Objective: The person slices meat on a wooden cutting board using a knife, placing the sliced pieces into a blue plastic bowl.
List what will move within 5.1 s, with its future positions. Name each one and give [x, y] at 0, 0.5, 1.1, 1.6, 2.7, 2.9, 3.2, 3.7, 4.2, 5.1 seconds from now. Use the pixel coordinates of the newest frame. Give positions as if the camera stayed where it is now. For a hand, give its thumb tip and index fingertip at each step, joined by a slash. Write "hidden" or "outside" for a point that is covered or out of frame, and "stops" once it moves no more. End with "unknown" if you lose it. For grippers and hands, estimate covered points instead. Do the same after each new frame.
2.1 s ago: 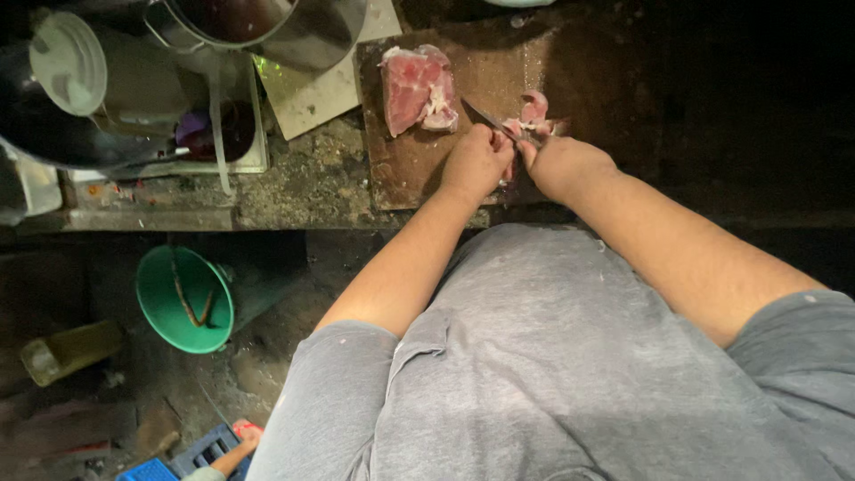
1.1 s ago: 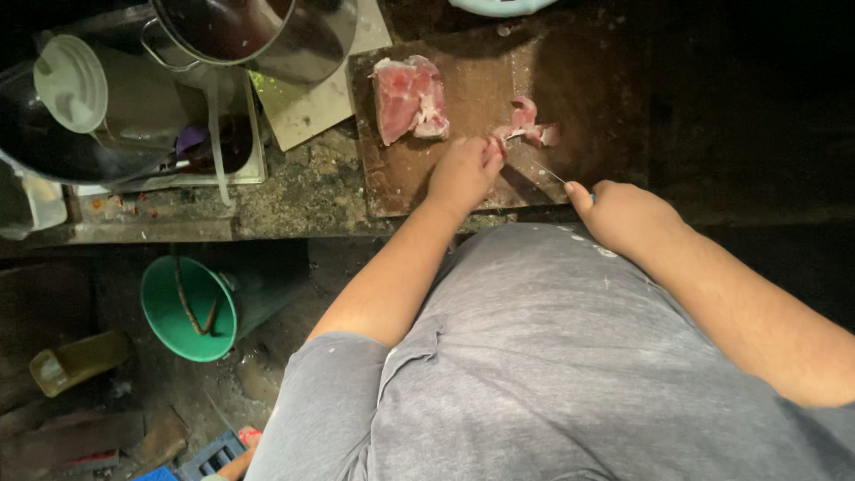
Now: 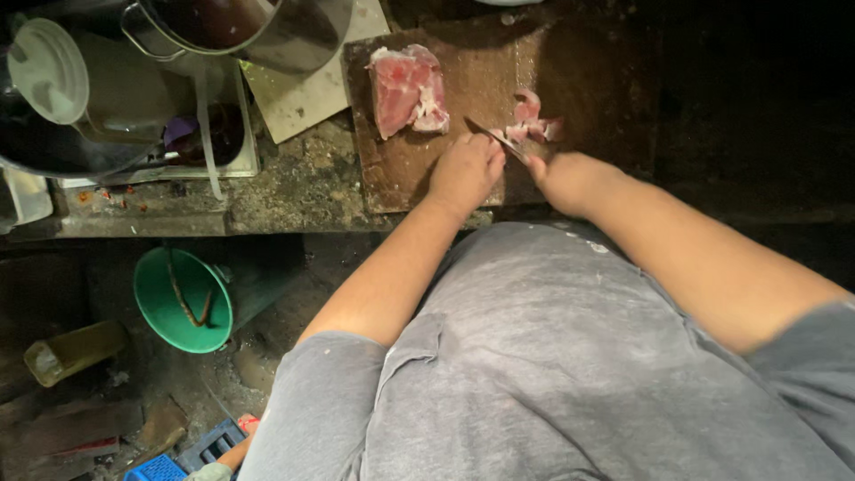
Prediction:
kitchen knife: [510, 146] [547, 163] [542, 156] [536, 159] [542, 165] [542, 166] [535, 155] [557, 155] [537, 163] [538, 153]
left hand: [500, 159]/[490, 152] [485, 151]/[479, 149] [505, 159]/[496, 135] [503, 159]/[494, 142] stops
right hand: [527, 162]/[556, 192] [574, 180]/[605, 208] [564, 172]/[590, 196] [555, 170]/[588, 188] [566, 174]/[598, 200] [563, 172]/[596, 198] [557, 162]/[596, 187] [580, 167]/[615, 191] [556, 178]/[592, 200] [553, 171]/[586, 198]

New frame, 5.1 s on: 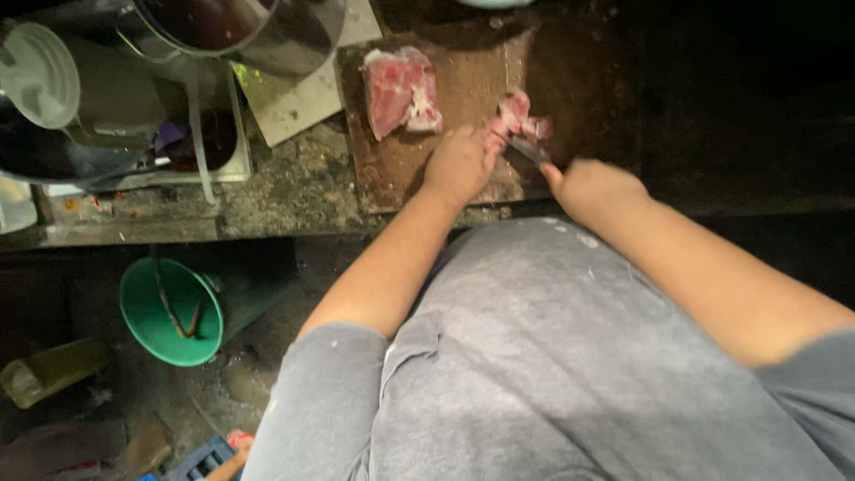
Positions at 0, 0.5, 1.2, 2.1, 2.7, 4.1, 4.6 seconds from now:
kitchen knife: [530, 151] [535, 154] [523, 160] [524, 158] [533, 158] [564, 141] [540, 139]
small strip of raw meat: [493, 139] [483, 143] [492, 151] [495, 157] [487, 143] [465, 151] [473, 146]
left hand: [496, 148]/[486, 143] [488, 143]/[478, 142] [493, 143]/[476, 147] [494, 151]/[483, 154] [484, 151]/[470, 136] [475, 151]/[464, 143] [475, 150]/[460, 127]
right hand: [545, 168]/[578, 195] [552, 164]/[578, 190] [542, 172]/[563, 197] [536, 171]/[566, 198] [558, 177]/[591, 206] [589, 155]/[622, 169] [553, 151]/[581, 176]

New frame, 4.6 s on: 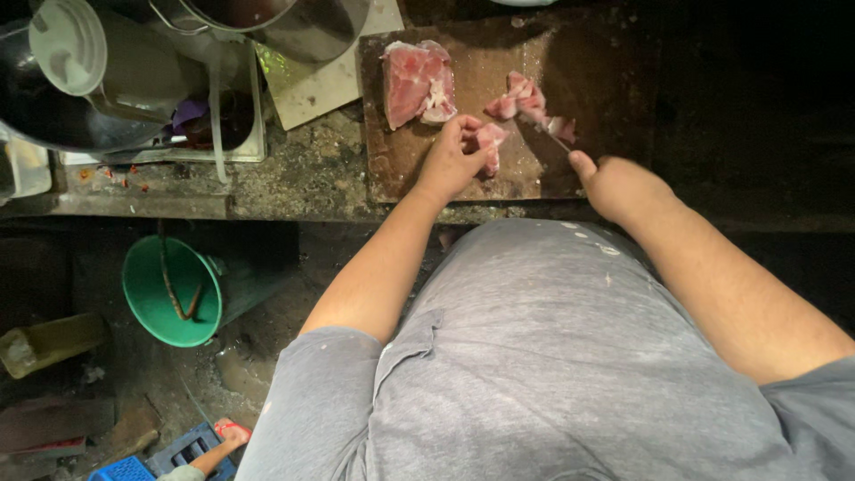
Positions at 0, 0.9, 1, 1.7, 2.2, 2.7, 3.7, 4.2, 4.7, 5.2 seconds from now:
kitchen knife: [558, 142] [508, 138] [523, 148] [513, 161] [516, 165] [530, 160] [541, 160] [537, 163] [528, 149] [538, 152]
small strip of raw meat: [489, 144] [482, 144] [481, 144] [480, 141] [488, 148] [459, 149] [496, 138] [494, 142] [492, 146] [487, 148]
left hand: [491, 148]/[478, 124] [484, 144]/[470, 139] [479, 132]/[469, 135] [480, 147]/[462, 141] [492, 158]/[472, 146] [457, 152]/[450, 145] [491, 155]/[491, 139] [493, 158]/[487, 137] [491, 158]/[485, 144] [487, 167]/[480, 144]
right hand: [571, 154]/[596, 182] [507, 149]/[539, 168] [535, 160]/[567, 176] [529, 165]/[560, 191] [537, 162]/[569, 182] [552, 174]/[584, 200] [564, 185]/[559, 167] [564, 181]/[561, 173] [548, 168]/[549, 162] [560, 171]/[562, 168]

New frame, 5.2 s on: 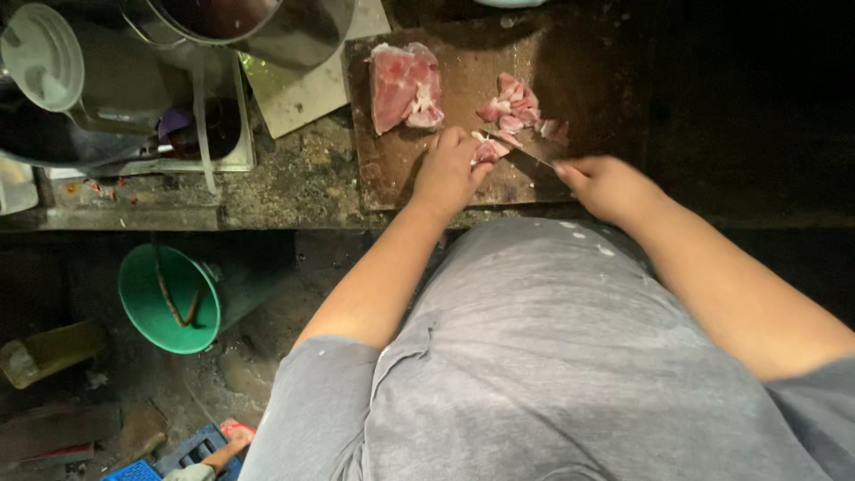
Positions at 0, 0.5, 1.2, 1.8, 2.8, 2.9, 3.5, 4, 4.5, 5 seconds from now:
kitchen knife: [537, 152] [532, 166] [523, 160] [498, 143] [539, 158] [543, 158] [513, 152] [520, 158] [539, 167] [530, 165]
small strip of raw meat: [486, 150] [488, 148] [472, 138] [472, 144] [487, 144] [483, 143] [487, 144] [487, 143] [489, 146] [477, 148]
left hand: [487, 168]/[479, 146] [494, 160]/[483, 152] [469, 163]/[468, 150] [472, 166]/[475, 157] [478, 162]/[486, 133] [476, 165]/[474, 127] [480, 156]/[478, 140] [480, 156]/[478, 143] [478, 156]/[478, 145] [468, 155]/[471, 146]
right hand: [559, 170]/[561, 167] [555, 185]/[554, 179] [553, 177]/[557, 176] [508, 161]/[516, 157] [557, 179]/[578, 176] [563, 180]/[581, 178] [541, 179]/[549, 173] [551, 182]/[559, 180] [572, 190]/[576, 189] [560, 185]/[570, 184]

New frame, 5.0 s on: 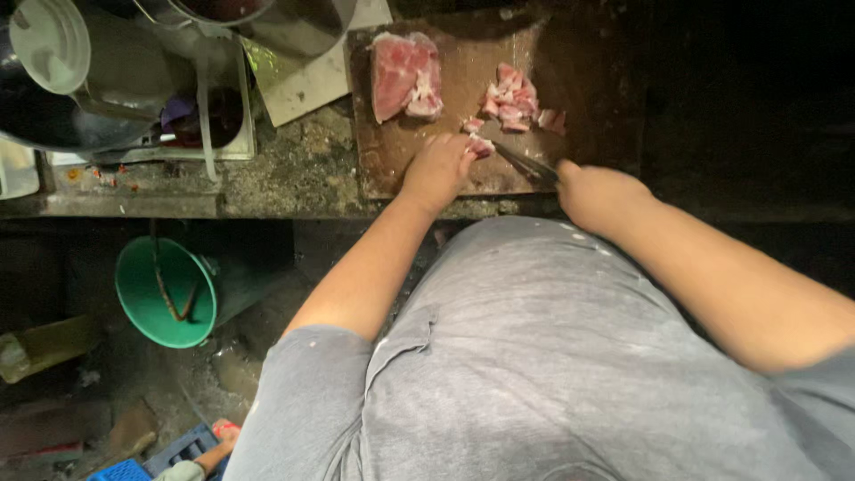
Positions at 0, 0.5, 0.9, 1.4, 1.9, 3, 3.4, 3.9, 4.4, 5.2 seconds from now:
kitchen knife: [532, 164] [510, 150] [505, 148] [521, 148] [502, 146] [523, 152] [520, 156] [500, 148] [514, 147] [500, 146]
small strip of raw meat: [480, 147] [476, 154] [473, 153] [474, 147] [479, 146] [485, 146] [491, 153] [493, 159] [495, 151] [488, 156]
left hand: [471, 154]/[473, 145] [470, 159]/[467, 152] [465, 158]/[467, 153] [483, 151]/[471, 150] [486, 152]/[476, 145] [487, 158]/[476, 143] [493, 159]/[486, 147] [489, 163]/[488, 150] stops
right hand: [561, 185]/[571, 184] [541, 170]/[549, 169] [541, 170]/[542, 172] [544, 171]/[558, 173] [539, 174]/[541, 171] [553, 181]/[567, 180] [547, 186]/[561, 186] [529, 173]/[541, 172] [547, 171]/[550, 171] [535, 171]/[543, 170]

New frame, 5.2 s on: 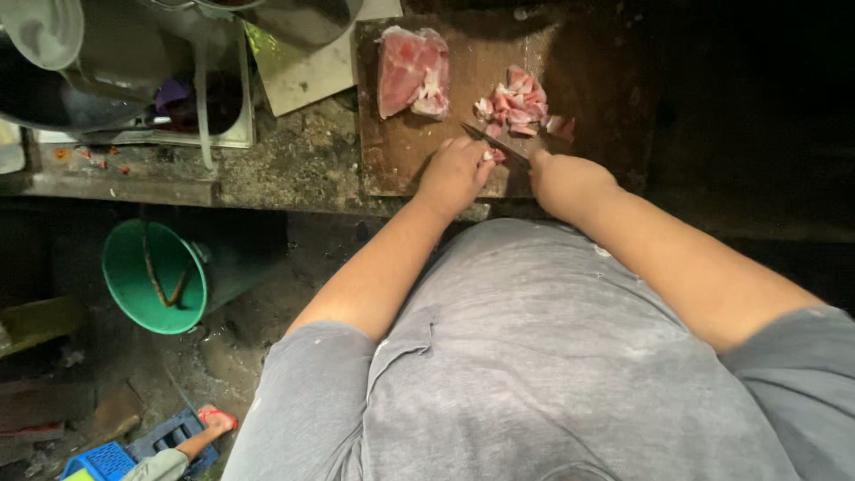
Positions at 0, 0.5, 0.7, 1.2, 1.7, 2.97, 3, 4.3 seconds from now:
kitchen knife: [506, 147] [535, 169] [548, 160] [503, 144] [529, 156] [515, 148] [514, 151] [603, 159]
pile of sliced meat pieces: [516, 102] [516, 102] [516, 102] [516, 102] [516, 102] [516, 102] [516, 102] [531, 116]
left hand: [491, 159]/[491, 151] [488, 150]/[477, 151] [487, 151]/[478, 149] [489, 155]/[482, 147] [488, 150]/[482, 147] [484, 150]/[476, 146] [484, 151]/[476, 147] [540, 176]/[514, 103]
right hand: [540, 174]/[548, 173] [565, 191]/[579, 193] [574, 192]/[588, 194] [541, 176]/[541, 169] [566, 183]/[566, 178] [539, 178]/[555, 179] [539, 179]/[554, 180] [615, 194]/[633, 199]

